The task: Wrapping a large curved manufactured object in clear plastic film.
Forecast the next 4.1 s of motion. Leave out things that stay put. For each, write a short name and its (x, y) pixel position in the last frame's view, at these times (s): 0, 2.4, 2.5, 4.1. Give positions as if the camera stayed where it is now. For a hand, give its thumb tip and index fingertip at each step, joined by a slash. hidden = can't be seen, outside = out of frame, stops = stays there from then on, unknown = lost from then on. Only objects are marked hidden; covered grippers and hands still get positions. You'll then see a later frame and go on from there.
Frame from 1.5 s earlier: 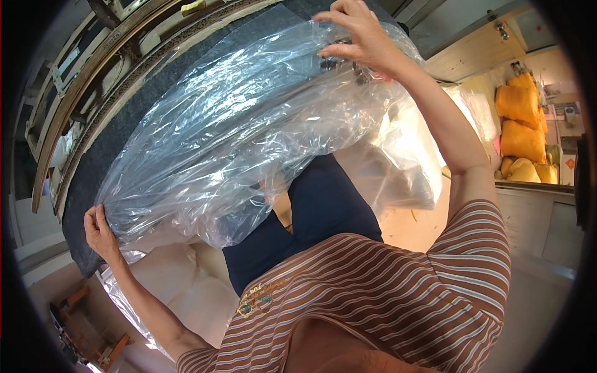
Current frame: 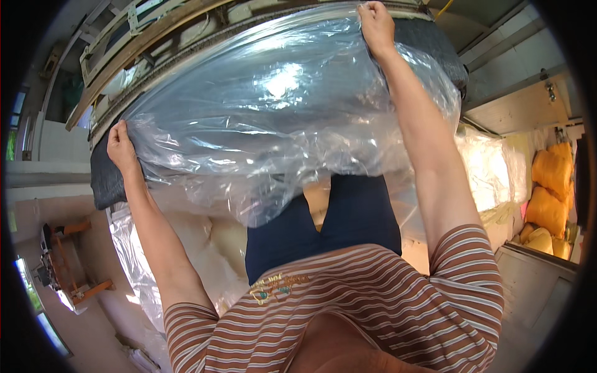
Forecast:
large clear plastic bag: (275, 117) (312, 173) (312, 176) (281, 123)
left hand: (116, 123)/(118, 123) (336, 157)/(335, 142) (323, 162)/(326, 151) (100, 143)/(100, 147)
right hand: (357, 5)/(360, 8) (362, 175)/(334, 142) (356, 183)/(326, 145) (449, 36)/(448, 39)

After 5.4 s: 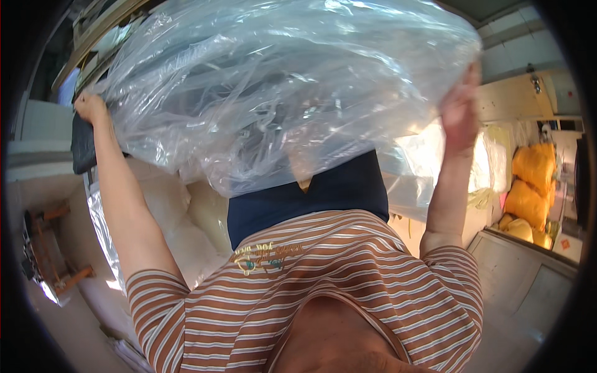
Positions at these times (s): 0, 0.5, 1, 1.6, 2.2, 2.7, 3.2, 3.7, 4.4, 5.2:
large clear plastic bag: (280, 93) (325, 107) (319, 81) (297, 85) (291, 97) (269, 78) (240, 82) (238, 81) (254, 107) (363, 65)
left hand: (85, 92)/(84, 94) (85, 87)/(84, 91) (79, 109)/(80, 111) (70, 140)/(68, 142) (59, 161)/(61, 161) (55, 147)/(57, 140) (83, 86)/(82, 90) (75, 97)/(77, 101) (47, 175)/(47, 183) (225, 32)/(219, 33)
right hand: (472, 94)/(469, 60) (531, 131)/(524, 113) (466, 41)/(478, 25) (445, 22)/(454, 16) (417, 26)/(417, 30) outside outside outside/(433, 1) (474, 49)/(466, 55) (496, 61)/(483, 56)

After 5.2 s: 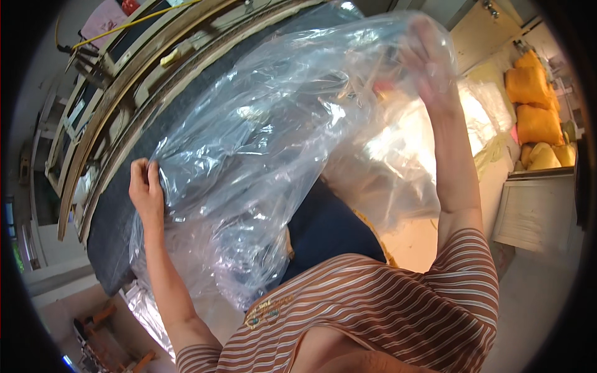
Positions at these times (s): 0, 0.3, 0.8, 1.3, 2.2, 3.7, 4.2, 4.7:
large clear plastic bag: (266, 149) (261, 138) (236, 169) (266, 199) (200, 176) (226, 198) (222, 246) (180, 280)
left hand: (153, 164)/(149, 166) (155, 172)/(152, 175) (103, 246)/(101, 244) (164, 297)/(161, 294) (90, 184)/(92, 186) (207, 240)/(188, 231) (222, 251)/(223, 243) (181, 292)/(179, 284)
right hand: (429, 28)/(410, 31) (372, 27)/(377, 25) (313, 81)/(314, 55) (297, 45)/(307, 40) (263, 4)/(271, 2) (313, 161)/(301, 113) (241, 232)/(205, 211) (175, 263)/(163, 251)

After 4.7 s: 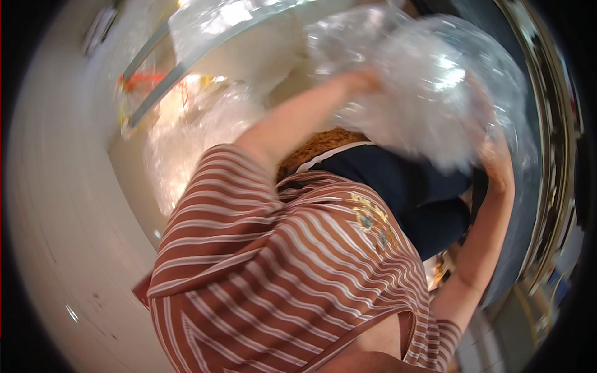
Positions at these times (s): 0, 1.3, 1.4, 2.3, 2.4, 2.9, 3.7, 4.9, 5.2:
large clear plastic sheet: hidden (404, 267) (407, 264) (423, 294) (428, 301) (486, 267) (474, 189) (475, 142) (476, 141)
clear plastic film strip: hidden hidden hidden hidden hidden hidden (384, 3) outside (274, 1)
left hand: (404, 74)/(404, 68) (508, 120)/(508, 119) (519, 132)/(518, 128) (462, 285)/(471, 288) (453, 298)/(471, 298) (541, 147)/(538, 140) (498, 76)/(504, 44) outside outside
right hand: (469, 128)/(468, 98) (433, 303)/(433, 300) (429, 284)/(427, 281) (438, 300)/(441, 298) (450, 301)/(452, 299) (535, 299)/(540, 305) (501, 283)/(508, 281) (523, 215)/(532, 203) (529, 210)/(536, 200)

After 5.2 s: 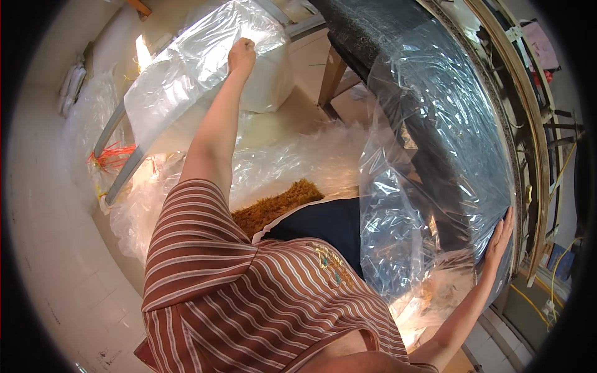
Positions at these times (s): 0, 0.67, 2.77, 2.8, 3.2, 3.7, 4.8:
large clear plastic sheet: (434, 168) (443, 191) (423, 247) (424, 249) (395, 244) (408, 222) (426, 226)
clear plastic film strip: (210, 70) (221, 85) (420, 198) (421, 199) (452, 235) (468, 208) (444, 188)
left hand: (254, 45)/(252, 45) (308, 129)/(313, 129) (453, 45)/(449, 36) (470, 65)/(469, 57) (453, 231)/(459, 221) (494, 148)/(532, 138) (480, 63)/(478, 60)
right hand: (503, 221)/(511, 207) (329, 166)/(335, 128) (497, 273)/(493, 277) (496, 275)/(491, 279) (497, 278)/(494, 277) (498, 287)/(497, 283) (490, 301)/(488, 298)

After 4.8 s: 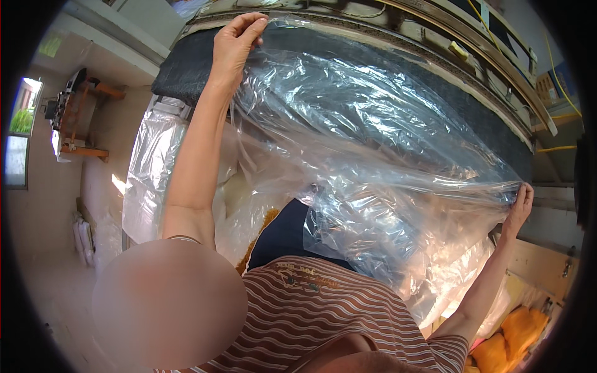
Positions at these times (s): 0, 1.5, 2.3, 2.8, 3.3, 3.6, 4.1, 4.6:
large clear plastic sheet: (373, 177) (358, 191) (407, 209) (407, 212) (402, 181) (389, 161) (391, 160) (393, 158)
clear plastic film strip: (345, 135) (327, 143) (398, 157) (403, 156) (398, 113) (379, 98) (381, 96) (389, 94)
left hand: (264, 23)/(266, 21) (233, 57)/(227, 60) (223, 48)/(216, 45) (172, 51)/(169, 47) (190, 20)/(192, 22) (216, 17)/(211, 20) stops
right hand: (524, 186)/(521, 185) (507, 219)/(507, 223) (507, 206)/(504, 206) (501, 192)/(502, 191) (548, 125)/(547, 123) (506, 107)/(506, 106) (504, 105)/(512, 112) (517, 115)/(519, 116)

